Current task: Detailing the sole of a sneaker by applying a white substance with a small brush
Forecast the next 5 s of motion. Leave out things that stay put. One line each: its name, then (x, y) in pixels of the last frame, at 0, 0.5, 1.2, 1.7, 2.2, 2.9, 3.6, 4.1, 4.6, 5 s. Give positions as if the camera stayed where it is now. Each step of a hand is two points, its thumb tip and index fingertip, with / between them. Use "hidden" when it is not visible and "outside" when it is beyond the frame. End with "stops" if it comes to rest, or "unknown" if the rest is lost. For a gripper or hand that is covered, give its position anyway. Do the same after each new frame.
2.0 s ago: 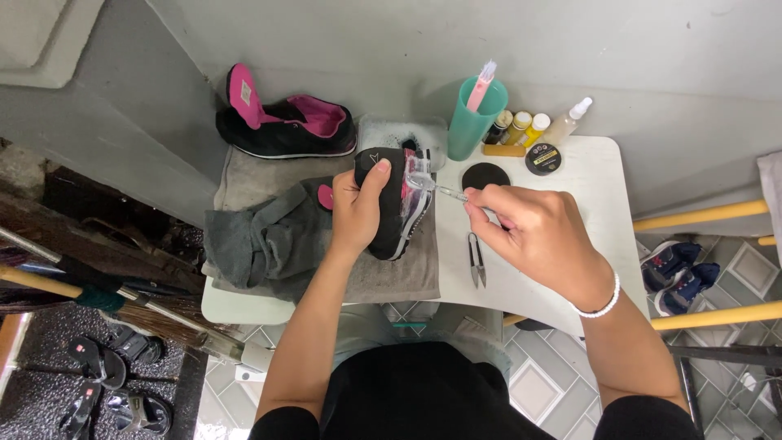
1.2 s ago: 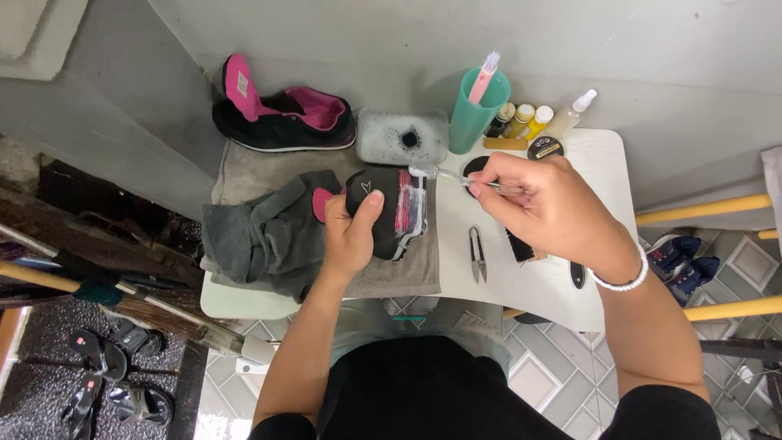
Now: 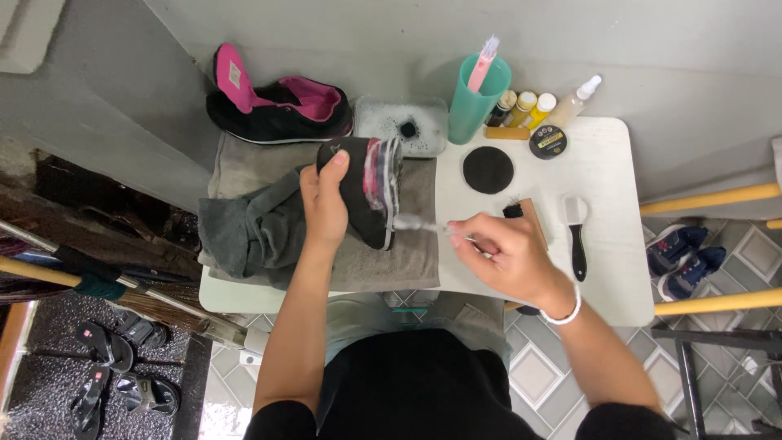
black and pink sneaker: (364, 192) (366, 198) (374, 214) (376, 229) (373, 212) (361, 207) (353, 194) (332, 192) (331, 201) (337, 204)
clear toothbrush: (440, 229) (418, 183) (421, 190) (405, 221) (405, 212) (410, 220) (409, 232) (404, 234) (419, 163) (409, 168)
left hand: (341, 158)/(354, 187) (347, 170)/(352, 205) (361, 127)/(364, 152) (368, 135)/(376, 152) (332, 130)/(345, 140) (306, 144)/(329, 148) (287, 142)/(310, 143) (266, 152)/(283, 151) (282, 180)/(299, 173) (295, 189)/(312, 180)
right hand: (458, 235)/(461, 242) (428, 202)/(426, 210) (437, 200)/(433, 197) (417, 226)/(420, 235) (414, 226)/(409, 231) (419, 231)/(414, 239) (417, 246)/(412, 255) (418, 246)/(414, 250) (429, 185)/(426, 176) (417, 185)/(414, 178)

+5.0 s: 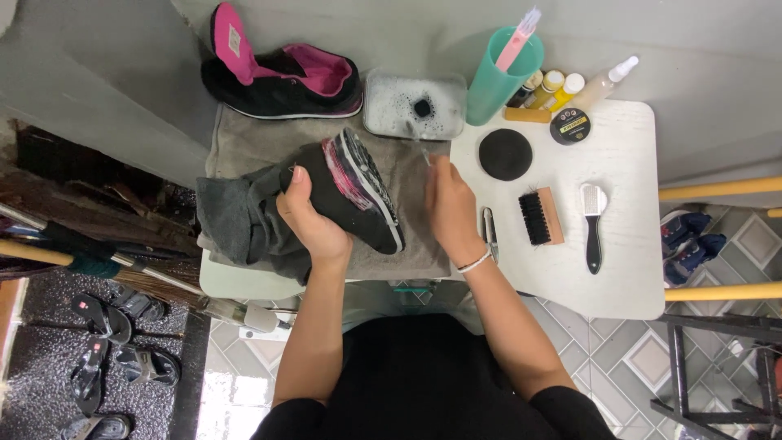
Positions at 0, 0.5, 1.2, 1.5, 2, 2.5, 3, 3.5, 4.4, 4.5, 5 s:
black and pink sneaker: (348, 192) (350, 195) (355, 195) (348, 192) (350, 193) (349, 194) (352, 192) (369, 200) (383, 224) (387, 228) (385, 232)
clear toothbrush: (425, 154) (457, 173) (450, 156) (451, 141) (425, 163) (481, 153) (417, 144) (422, 188) (424, 191) (412, 200) (417, 208)
left hand: (304, 176)/(322, 165) (308, 184)/(325, 176) (315, 182)/(332, 177) (335, 194)/(327, 172) (323, 206)/(331, 186) (321, 206)/(339, 206) (320, 195)/(341, 201) (312, 132)/(342, 142) (335, 162)/(359, 155) (320, 168)/(337, 164) (336, 168)/(349, 165)
right hand: (433, 173)/(430, 164) (457, 182)/(456, 176) (460, 172)/(457, 167) (468, 167)/(454, 164) (431, 186)/(429, 174) (486, 171)/(485, 168) (427, 161)/(423, 152) (437, 207)/(432, 196) (435, 202)/(435, 213) (427, 212)/(433, 221) (427, 218)/(429, 231)

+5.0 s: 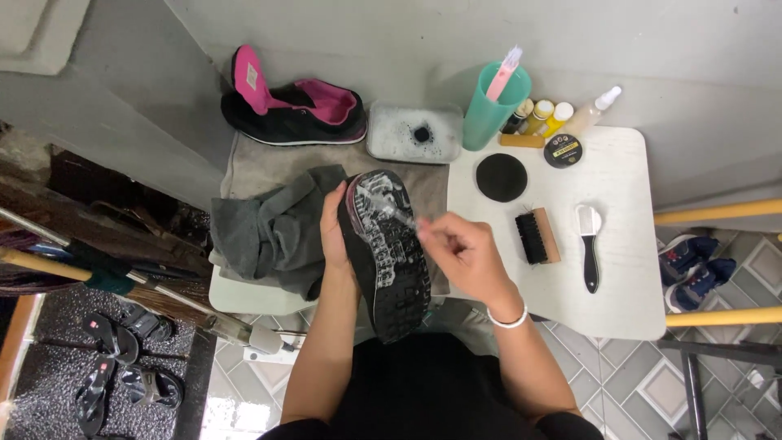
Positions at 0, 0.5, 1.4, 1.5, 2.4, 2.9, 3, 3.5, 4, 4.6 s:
clear toothbrush: (413, 224) (417, 226) (422, 239) (409, 258) (421, 252) (429, 258) (428, 252) (429, 222) (426, 228) (425, 208)
left hand: (340, 189)/(353, 187) (352, 190)/(367, 185) (337, 193)/(344, 186) (342, 191)/(350, 181) (337, 174)/(349, 172) (336, 178)/(345, 172) (348, 171)/(366, 170) (340, 187)/(352, 180) (351, 187)/(368, 183) (344, 193)/(358, 189)
right hand: (422, 233)/(424, 245) (427, 234)/(425, 241) (433, 249)/(434, 258) (418, 262)/(422, 276) (430, 259)/(433, 274) (433, 264)/(433, 273) (432, 258)/(432, 270) (435, 233)/(436, 244) (430, 236)/(434, 241) (429, 218)/(429, 226)

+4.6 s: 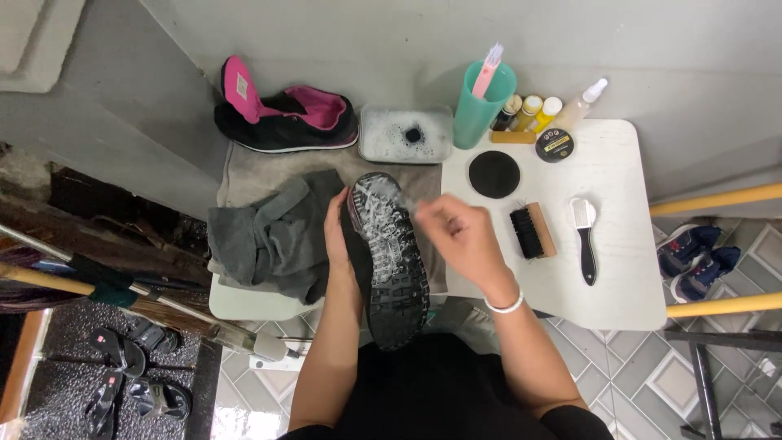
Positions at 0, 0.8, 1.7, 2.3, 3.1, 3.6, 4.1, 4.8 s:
black and pink sneaker: (387, 257) (377, 264) (377, 269) (379, 266) (378, 270) (388, 273) (387, 273) (384, 264)
clear toothbrush: (415, 207) (411, 224) (440, 269) (452, 237) (448, 221) (440, 223) (428, 224) (424, 283)
left hand: (339, 197)/(353, 192) (349, 208)/(354, 192) (341, 215)/(348, 198) (353, 210)/(362, 195) (358, 208)/(366, 196) (366, 207)/(375, 195) (357, 206)/(376, 198) (351, 208)/(363, 188)
right hand: (420, 216)/(421, 224) (422, 229)/(426, 238) (451, 255)/(458, 266) (473, 242)/(480, 249) (467, 226)/(466, 235) (455, 230)/(456, 241) (448, 231)/(450, 243) (438, 286)/(444, 293)

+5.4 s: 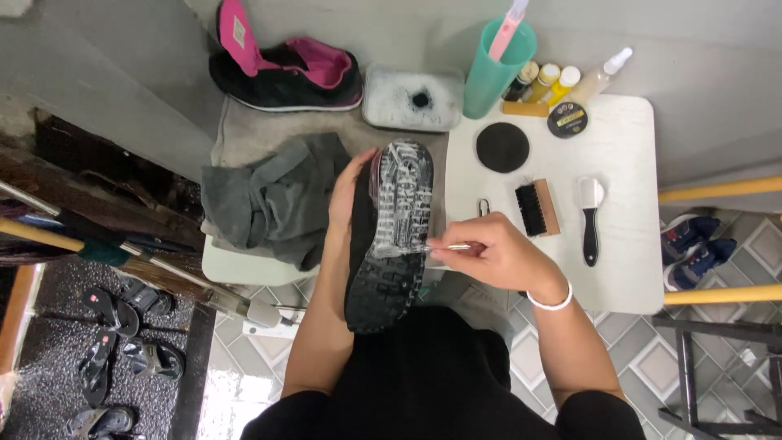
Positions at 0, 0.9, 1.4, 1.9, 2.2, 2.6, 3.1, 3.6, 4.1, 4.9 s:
black and pink sneaker: (390, 235) (390, 244) (387, 242) (375, 241) (373, 229) (375, 213) (377, 213) (369, 222) (371, 220) (383, 222)
clear toothbrush: (424, 248) (434, 202) (441, 187) (443, 211) (433, 255) (422, 241) (427, 234) (426, 239) (432, 231) (453, 212)
left hand: (365, 169)/(374, 152) (372, 177)/(383, 160) (368, 174)/(380, 162) (353, 163)/(364, 160) (358, 167)/(373, 153) (318, 157)/(329, 142) (315, 147)/(330, 143) (341, 138)/(359, 145) (353, 150)/(361, 176) (372, 168)/(363, 219)
right hand: (433, 249)/(442, 258) (440, 208)/(444, 216) (451, 194)/(452, 207) (457, 216)/(454, 229) (446, 257)/(448, 265) (432, 249)/(435, 259) (438, 238)/(445, 253) (452, 239)/(459, 255) (455, 234)/(461, 252) (474, 220)/(478, 236)

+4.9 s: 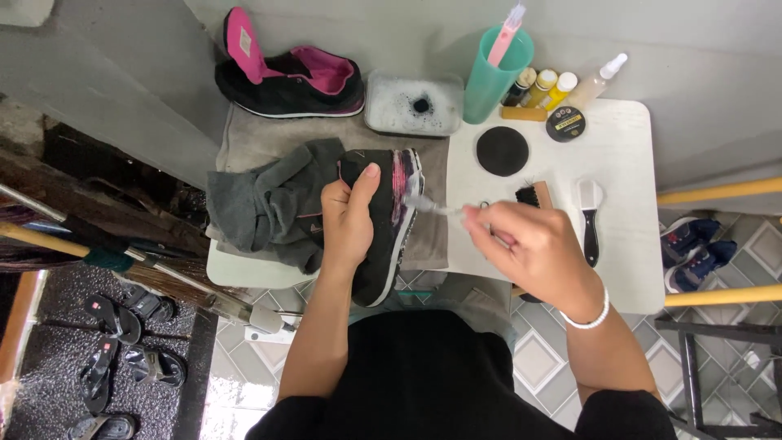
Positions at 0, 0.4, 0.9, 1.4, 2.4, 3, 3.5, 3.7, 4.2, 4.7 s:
black and pink sneaker: (382, 224) (393, 222) (377, 210) (392, 217) (387, 219) (391, 218) (391, 218) (399, 222) (396, 222) (377, 209)
clear toothbrush: (451, 211) (452, 200) (441, 208) (441, 200) (425, 201) (421, 215) (423, 219) (433, 205) (435, 213) (424, 236)
left hand: (371, 170)/(363, 220) (388, 187)/(399, 228) (366, 184)/(392, 208) (390, 188)/(409, 210) (362, 168)/(373, 221) (352, 158)/(361, 206) (353, 147)/(366, 191) (364, 158)/(370, 207) (363, 162)/(369, 205) (341, 153)/(357, 187)
right hand: (472, 219)/(476, 235) (461, 214)/(459, 224) (451, 228)/(447, 238) (448, 217)/(447, 229) (434, 219)/(429, 234) (427, 236)/(425, 249) (430, 241)/(425, 250) (441, 219)/(439, 230) (449, 227)/(445, 248) (435, 249)/(436, 269)

